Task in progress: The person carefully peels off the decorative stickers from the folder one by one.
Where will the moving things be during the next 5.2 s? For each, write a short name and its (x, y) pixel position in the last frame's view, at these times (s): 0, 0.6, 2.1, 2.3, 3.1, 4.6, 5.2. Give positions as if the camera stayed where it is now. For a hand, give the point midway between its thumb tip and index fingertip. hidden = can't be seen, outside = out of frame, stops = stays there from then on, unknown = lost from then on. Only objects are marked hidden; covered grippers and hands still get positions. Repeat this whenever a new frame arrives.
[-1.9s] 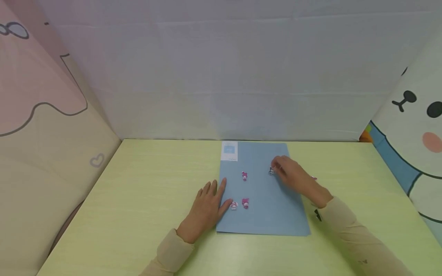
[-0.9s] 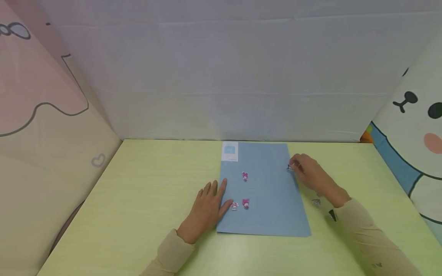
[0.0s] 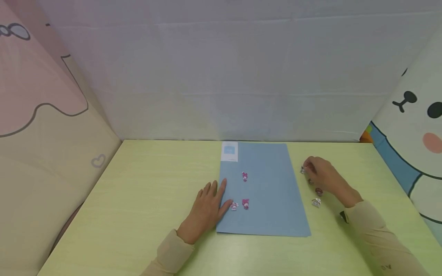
right hand: (304, 169) (303, 171) (283, 170) (280, 169) (268, 171) (249, 176) (244, 178)

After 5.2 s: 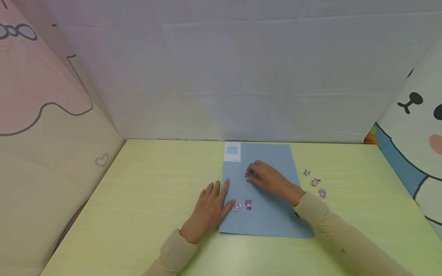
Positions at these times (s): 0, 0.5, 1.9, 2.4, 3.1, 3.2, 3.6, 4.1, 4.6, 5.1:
slim pink bunny sticker: (247, 177) (247, 178) (266, 171) (276, 169) (289, 169) (291, 169) (299, 168) (310, 168) (316, 170) (320, 172)
right hand: (247, 179) (247, 178) (266, 169) (277, 167) (290, 167) (292, 167) (300, 167) (311, 167) (317, 168) (321, 170)

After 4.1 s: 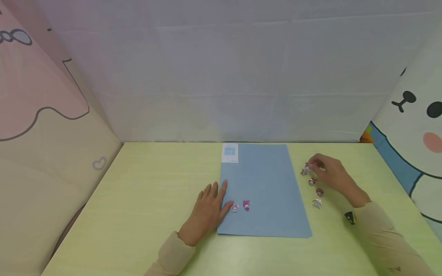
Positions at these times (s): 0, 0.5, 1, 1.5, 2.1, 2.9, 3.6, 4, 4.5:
slim pink bunny sticker: (307, 167) (313, 169) (317, 171) stops
right hand: (308, 166) (314, 167) (318, 169) (318, 172) (316, 174) (303, 187) (294, 203) (289, 210) (288, 213)

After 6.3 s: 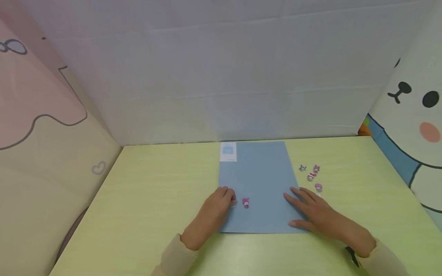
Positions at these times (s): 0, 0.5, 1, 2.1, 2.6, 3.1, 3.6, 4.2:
white and pink cartoon sticker: (234, 202) (224, 200) (214, 198) (194, 203) (194, 202) hidden hidden (193, 202)
left hand: (233, 202) (223, 197) (212, 195) (192, 200) (192, 201) (198, 198) (216, 194) (227, 194)

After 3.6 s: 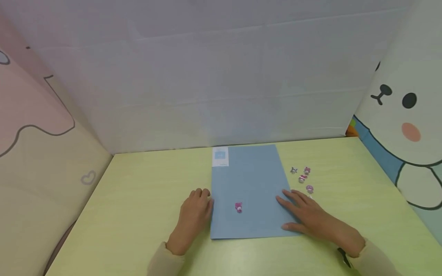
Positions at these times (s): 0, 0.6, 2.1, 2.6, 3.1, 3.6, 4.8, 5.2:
pink hooded bunny sticker: (238, 207) (238, 207) (241, 206) (239, 206) (232, 202) (224, 199) (203, 194) (197, 193)
left hand: (208, 200) (220, 199) (238, 206) (237, 205) (229, 200) (221, 197) (201, 192) (194, 191)

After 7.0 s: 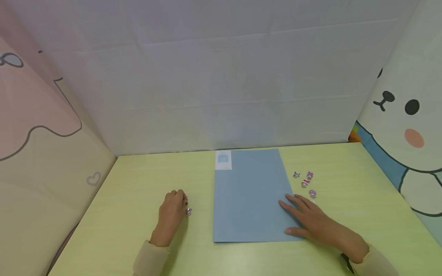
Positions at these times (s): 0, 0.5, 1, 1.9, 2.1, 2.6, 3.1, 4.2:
light blue folder: (253, 195) (253, 195) (253, 195) (255, 195) (255, 195) (254, 192) (254, 188) (264, 175)
left hand: (184, 201) (186, 202) (200, 198) (220, 201) (220, 200) (219, 194) (219, 190) (245, 196)
right hand: (282, 217) (282, 216) (284, 211) (284, 211) (284, 213) (283, 209) (287, 199) (308, 176)

